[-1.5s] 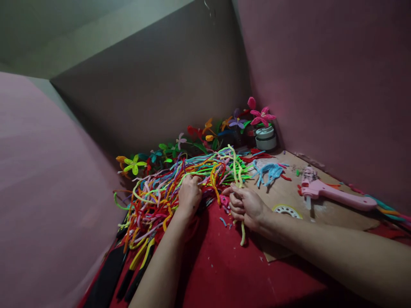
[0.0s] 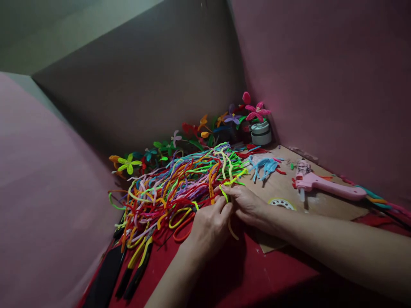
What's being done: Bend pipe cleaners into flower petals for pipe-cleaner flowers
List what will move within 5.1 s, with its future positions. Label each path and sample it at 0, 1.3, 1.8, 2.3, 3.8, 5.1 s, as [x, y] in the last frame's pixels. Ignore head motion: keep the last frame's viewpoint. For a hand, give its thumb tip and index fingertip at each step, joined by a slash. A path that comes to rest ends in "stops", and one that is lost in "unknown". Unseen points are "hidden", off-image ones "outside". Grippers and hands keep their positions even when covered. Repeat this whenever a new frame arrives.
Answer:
bunch of pale yellow pipe cleaners: [229, 181] [236, 188] [235, 191] [234, 190] [223, 183] [229, 186]
bright yellow pipe cleaner: [224, 192] [131, 162] [209, 188] [181, 156] [194, 185] [194, 185]
left hand: [227, 212]/[231, 211] [138, 189]/[140, 190] [208, 198]/[210, 197] [182, 167]/[180, 164] unknown
right hand: [219, 188]/[219, 191] [230, 187]/[229, 183] [228, 181]/[228, 183] [226, 183]/[222, 185] [221, 186]/[217, 192] [224, 183]/[217, 187]

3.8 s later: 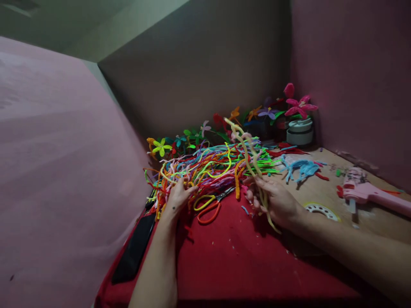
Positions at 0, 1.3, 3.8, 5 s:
single pale yellow pipe cleaner: [168, 175] [168, 175] hidden [243, 167]

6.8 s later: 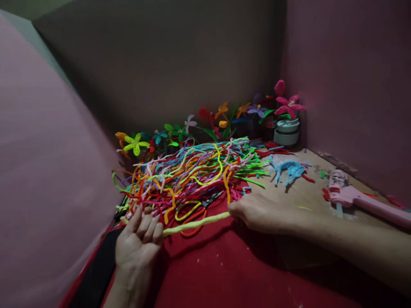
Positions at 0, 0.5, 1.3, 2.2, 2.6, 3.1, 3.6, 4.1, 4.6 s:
bunch of pale yellow pipe cleaners: [198, 223] [221, 213] [210, 215] [172, 226] stops
single light pink pipe cleaner: hidden hidden hidden hidden [131, 167] [116, 157] [140, 146] [187, 132] [221, 195]
left hand: [143, 210]/[147, 213] [196, 256]/[202, 242] [190, 223]/[194, 221] unknown
right hand: [242, 218]/[242, 224] [249, 207]/[242, 210] [242, 208]/[232, 209] [224, 261]/[222, 267] [226, 258]/[226, 268] [226, 258]/[226, 266] [176, 188]/[172, 185] [191, 135]/[188, 138] [216, 162]/[219, 166]

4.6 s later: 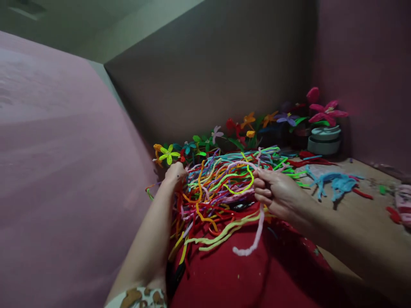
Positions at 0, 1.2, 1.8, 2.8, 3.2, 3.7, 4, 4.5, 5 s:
bunch of light pink pipe cleaners: hidden [203, 192] [203, 184] [214, 173] [255, 168] [203, 176] [220, 177] [291, 178] [275, 208]
right hand: [253, 171]/[257, 175] [210, 178]/[205, 176] [205, 171]/[204, 170] [215, 156]/[215, 160] [242, 148]/[246, 151] unknown

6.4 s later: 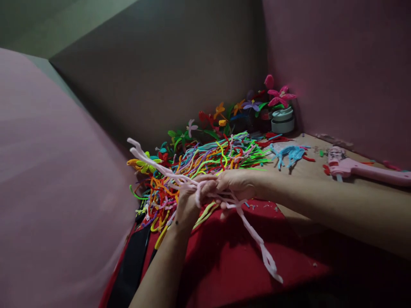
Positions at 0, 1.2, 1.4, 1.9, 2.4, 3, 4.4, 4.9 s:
bunch of light pink pipe cleaners: [215, 193] [212, 213] [225, 207] [225, 219] [230, 201] [227, 214] [232, 214] [232, 214]
single light pink pipe cleaner: hidden hidden hidden hidden hidden [231, 202] [218, 160] [234, 180]
left hand: [217, 183]/[216, 179] [163, 224]/[130, 219] [223, 220]/[218, 204] [214, 229]/[210, 244] [225, 202]/[227, 206] [223, 211]/[222, 218] [174, 170]/[174, 169] [184, 173]/[181, 179]
right hand: [210, 195]/[205, 195] [252, 208]/[251, 214] [244, 214]/[245, 220] [258, 204]/[260, 211] [259, 163]/[249, 160] [242, 206]/[243, 209] [270, 130]/[273, 132] [281, 153]/[284, 151]

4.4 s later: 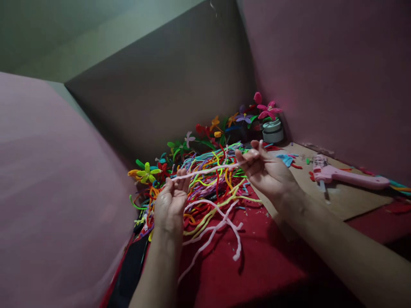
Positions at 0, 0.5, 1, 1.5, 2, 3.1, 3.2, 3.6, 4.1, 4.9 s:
single light pink pipe cleaner: [211, 170] [226, 188] [229, 190] [224, 173] [211, 167] [214, 179] [213, 178] [217, 179] [218, 182] [211, 188]
left hand: [172, 180]/[171, 179] [182, 182]/[178, 189] [187, 181]/[185, 185] [195, 187]/[197, 188] [216, 169]/[213, 168] [222, 178]/[224, 181] [222, 179]/[224, 181] [231, 183]/[228, 183] [221, 178]/[220, 183] [210, 175]/[209, 187]
right hand: [254, 143]/[256, 145] [268, 162]/[269, 161] [269, 157]/[278, 165] [262, 139]/[265, 136] [248, 148]/[245, 140] [224, 169]/[220, 170] [223, 175]/[220, 177] [226, 180]/[220, 182] [224, 184]/[224, 186] [226, 185]/[222, 195]

